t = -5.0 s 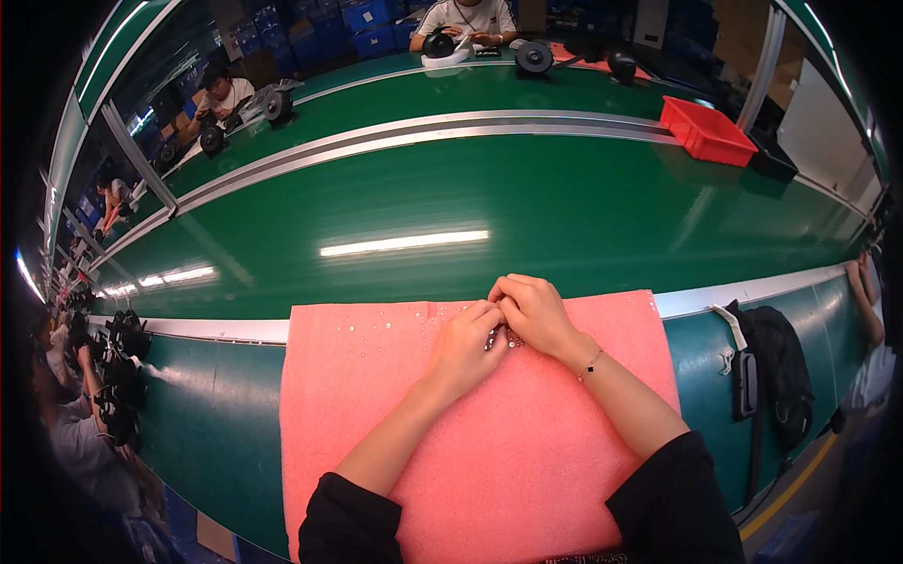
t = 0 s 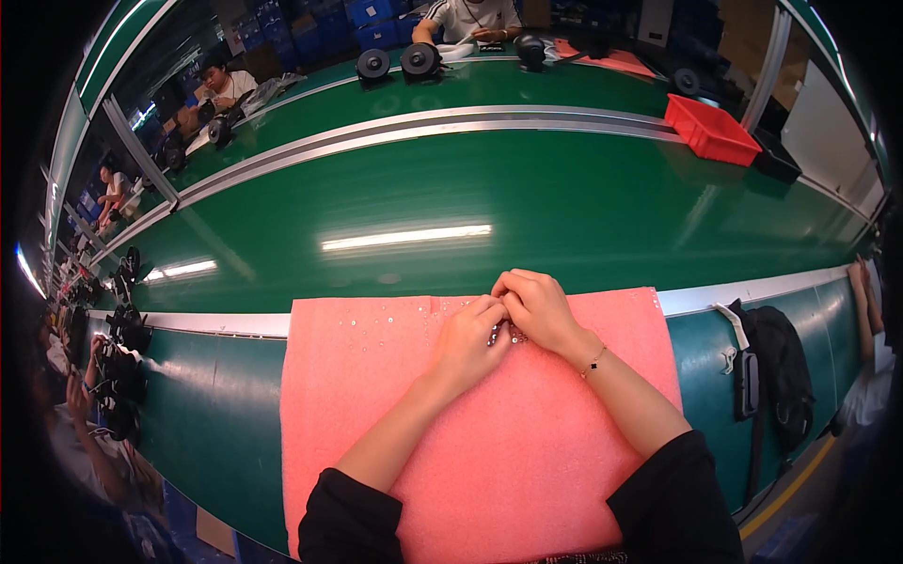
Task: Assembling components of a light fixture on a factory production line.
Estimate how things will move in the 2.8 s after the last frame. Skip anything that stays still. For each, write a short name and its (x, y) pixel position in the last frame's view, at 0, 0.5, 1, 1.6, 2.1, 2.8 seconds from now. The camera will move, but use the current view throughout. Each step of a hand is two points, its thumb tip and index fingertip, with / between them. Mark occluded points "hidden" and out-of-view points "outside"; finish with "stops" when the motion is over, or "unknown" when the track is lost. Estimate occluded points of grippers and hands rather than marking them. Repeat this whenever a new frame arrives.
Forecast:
left hand: (505, 327)/(507, 318) (505, 327)/(507, 318) (506, 327)/(507, 318) (524, 322)/(525, 313) (517, 317)/(516, 316) (490, 304)/(497, 294)

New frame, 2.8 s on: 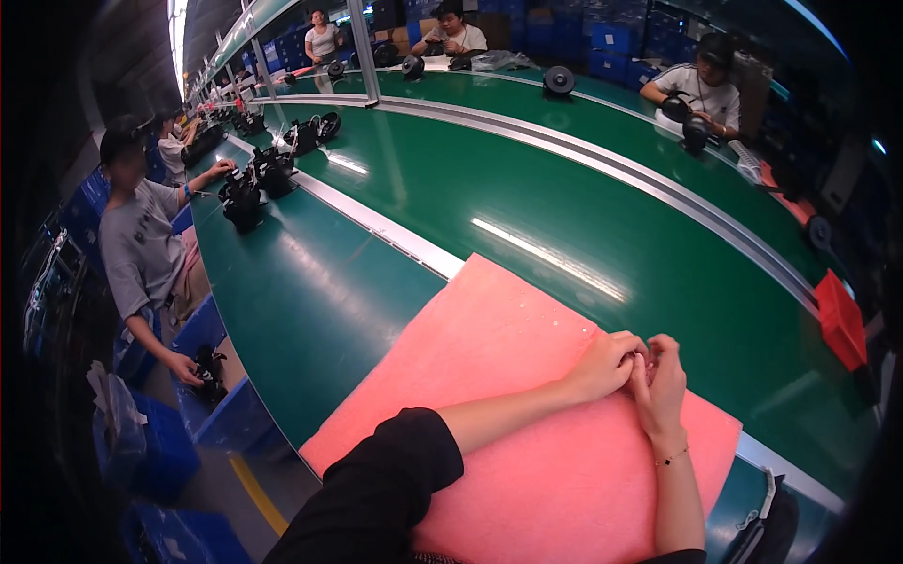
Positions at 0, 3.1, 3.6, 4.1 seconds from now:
right hand: (639, 355)/(650, 348) (637, 356)/(644, 369) stops

